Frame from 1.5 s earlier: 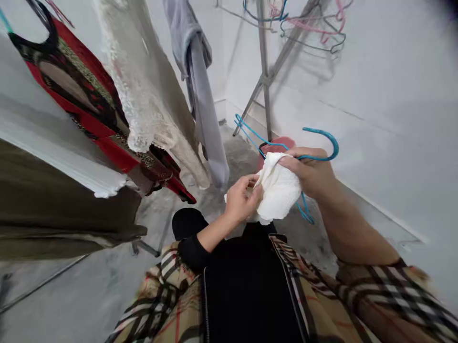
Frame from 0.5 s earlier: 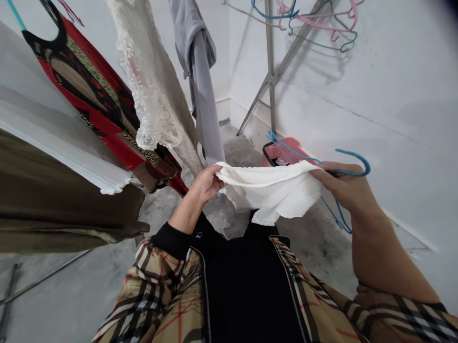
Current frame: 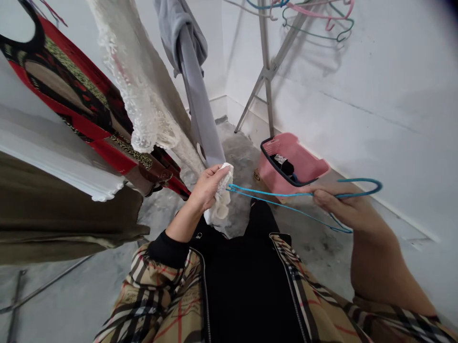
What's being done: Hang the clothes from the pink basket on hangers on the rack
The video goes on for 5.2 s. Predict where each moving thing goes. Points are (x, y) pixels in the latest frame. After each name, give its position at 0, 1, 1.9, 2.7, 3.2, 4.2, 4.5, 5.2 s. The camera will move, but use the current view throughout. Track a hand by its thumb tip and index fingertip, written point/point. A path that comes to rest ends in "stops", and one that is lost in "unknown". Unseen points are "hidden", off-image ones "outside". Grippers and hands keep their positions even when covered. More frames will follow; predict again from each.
white short-sleeved top: (223, 197) (238, 209) (236, 198) (251, 205) (293, 156) (278, 112) (244, 58) (255, 61)
blue wire hanger: (304, 197) (286, 171) (229, 164) (241, 164) outside outside outside hidden
left hand: (233, 167)/(231, 171) (241, 180)/(248, 171) (196, 178)/(199, 169) (210, 173)/(212, 169) (222, 174)/(222, 163) (212, 188)/(216, 183) (209, 188)/(212, 184) (255, 145)/(254, 147)
right hand: (309, 193)/(295, 191) (255, 220)/(252, 205) (281, 198)/(279, 197) (309, 186)/(301, 189) outside/(416, 98) outside outside (293, 108)/(292, 112)

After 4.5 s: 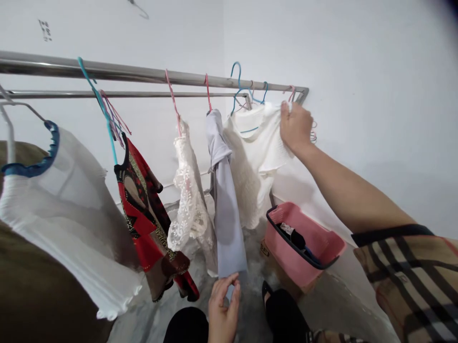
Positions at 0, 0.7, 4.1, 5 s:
white short-sleeved top: (256, 157) (273, 153) stops
blue wire hanger: (241, 100) hidden (264, 125) (264, 125)
black top with white lace collar: (293, 236) (293, 236) (285, 222) (302, 212)
left hand: (238, 286)/(239, 277) (269, 221)/(267, 222) (275, 191)/(273, 192) (280, 201)/(280, 201)
right hand: (284, 104)/(282, 116) (293, 186)/(292, 188) (304, 170)/(300, 168) (322, 168)/(320, 166)

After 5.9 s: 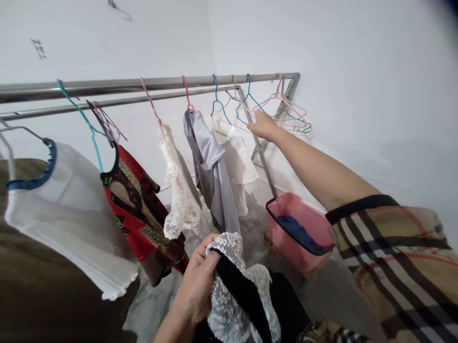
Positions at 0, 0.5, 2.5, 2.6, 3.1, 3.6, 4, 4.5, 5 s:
black top with white lace collar: (240, 291) (225, 294) (252, 299) (253, 290) (280, 295) (274, 295) (265, 292) (265, 283) (271, 290)
pale pink wire hanger: (233, 102) hidden (344, 294) (330, 305) (317, 300) (307, 270) (307, 270) (270, 260) (276, 269)
left hand: (233, 248)/(226, 244) (218, 242)/(216, 240) (248, 268)/(247, 266) (250, 262)/(248, 262) (273, 304)/(280, 295) (253, 271)/(261, 256) (251, 272)/(259, 257) (231, 268)/(237, 252) (223, 275)/(225, 259)

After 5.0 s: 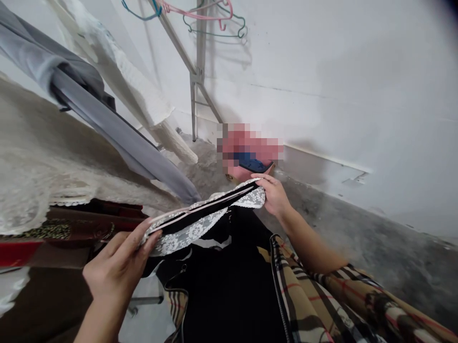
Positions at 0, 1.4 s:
black top with white lace collar: (208, 221) (254, 150)
pale pink wire hanger: (204, 205) (211, 17)
left hand: (155, 231)/(151, 217) (177, 222)/(172, 207)
right hand: (255, 182)/(252, 176) (296, 23)/(290, 18)

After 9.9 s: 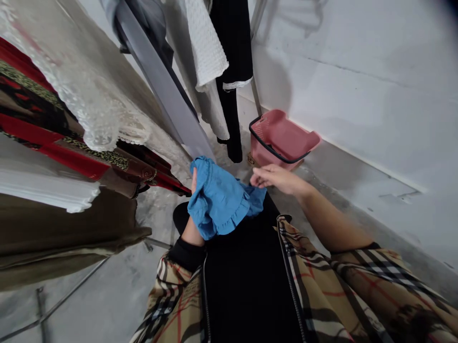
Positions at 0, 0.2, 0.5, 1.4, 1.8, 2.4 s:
blue ruffled garment: hidden (223, 198) (240, 193) (262, 195) (238, 184) (228, 193)
right hand: (251, 171)/(251, 179) (242, 185)/(238, 188) (250, 172)/(241, 169) (275, 180)/(263, 176) (298, 201)/(281, 199) (238, 189)/(231, 182)

